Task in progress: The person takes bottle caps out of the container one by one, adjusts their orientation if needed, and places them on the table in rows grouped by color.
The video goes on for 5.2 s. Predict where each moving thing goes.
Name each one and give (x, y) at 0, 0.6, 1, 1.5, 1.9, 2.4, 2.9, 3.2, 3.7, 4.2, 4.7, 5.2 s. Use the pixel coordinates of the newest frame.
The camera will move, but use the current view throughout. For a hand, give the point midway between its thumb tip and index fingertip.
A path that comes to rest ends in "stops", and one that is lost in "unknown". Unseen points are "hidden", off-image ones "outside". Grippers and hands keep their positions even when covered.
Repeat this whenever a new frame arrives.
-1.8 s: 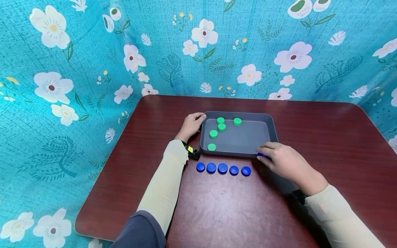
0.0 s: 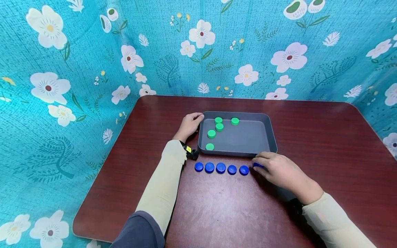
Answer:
right hand: (257, 166) (257, 169) (257, 171) (256, 172) (257, 173) (257, 173) (255, 172) (255, 171) (256, 159) (249, 147) (238, 141) (230, 135)

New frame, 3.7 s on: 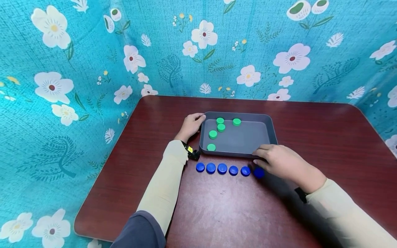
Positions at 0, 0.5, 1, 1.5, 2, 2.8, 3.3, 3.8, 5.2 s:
right hand: (258, 160) (250, 148) (239, 142) (232, 136) (225, 134) (217, 134) (216, 133) stops

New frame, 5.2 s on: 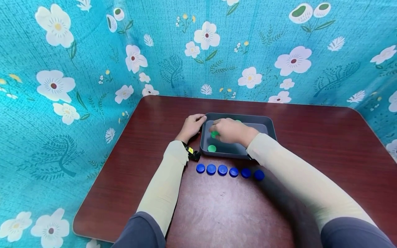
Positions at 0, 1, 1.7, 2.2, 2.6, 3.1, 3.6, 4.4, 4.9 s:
green bottle cap: (215, 134) (213, 141) (210, 147) (208, 150) (208, 152) (207, 159) (206, 164) (202, 174) (200, 179)
right hand: (214, 135) (213, 143) (211, 147) (209, 151) (209, 154) (208, 161) (206, 166) (203, 176) (201, 180)

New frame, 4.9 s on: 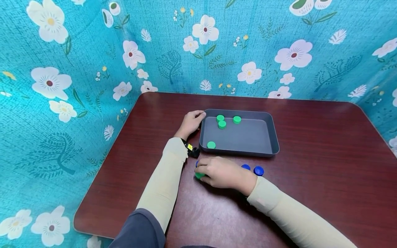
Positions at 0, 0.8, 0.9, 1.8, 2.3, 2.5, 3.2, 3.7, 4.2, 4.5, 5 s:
right hand: (201, 176) (199, 182) (200, 183) (200, 184) (200, 183) (201, 181) (206, 169) (215, 151) (215, 144) stops

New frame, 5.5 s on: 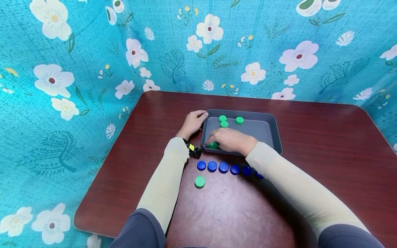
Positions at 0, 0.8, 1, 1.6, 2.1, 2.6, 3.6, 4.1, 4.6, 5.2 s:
green bottle cap: (213, 145) (214, 142) (214, 141) (217, 140) (216, 142) (217, 144) (216, 150) (216, 156) (216, 159) (216, 167)
right hand: (216, 144) (215, 142) (214, 142) (217, 141) (217, 144) (217, 146) (216, 152) (216, 158) (217, 161) (217, 168)

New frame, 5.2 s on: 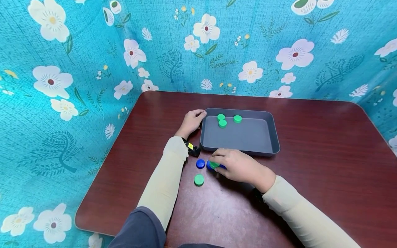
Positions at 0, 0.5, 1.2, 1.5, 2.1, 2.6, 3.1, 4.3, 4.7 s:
green bottle cap: (215, 165) (214, 170) (212, 176) (212, 179) stops
right hand: (215, 166) (215, 171) (212, 177) (213, 180) (212, 183) (212, 184) (212, 185) (225, 176) (229, 168)

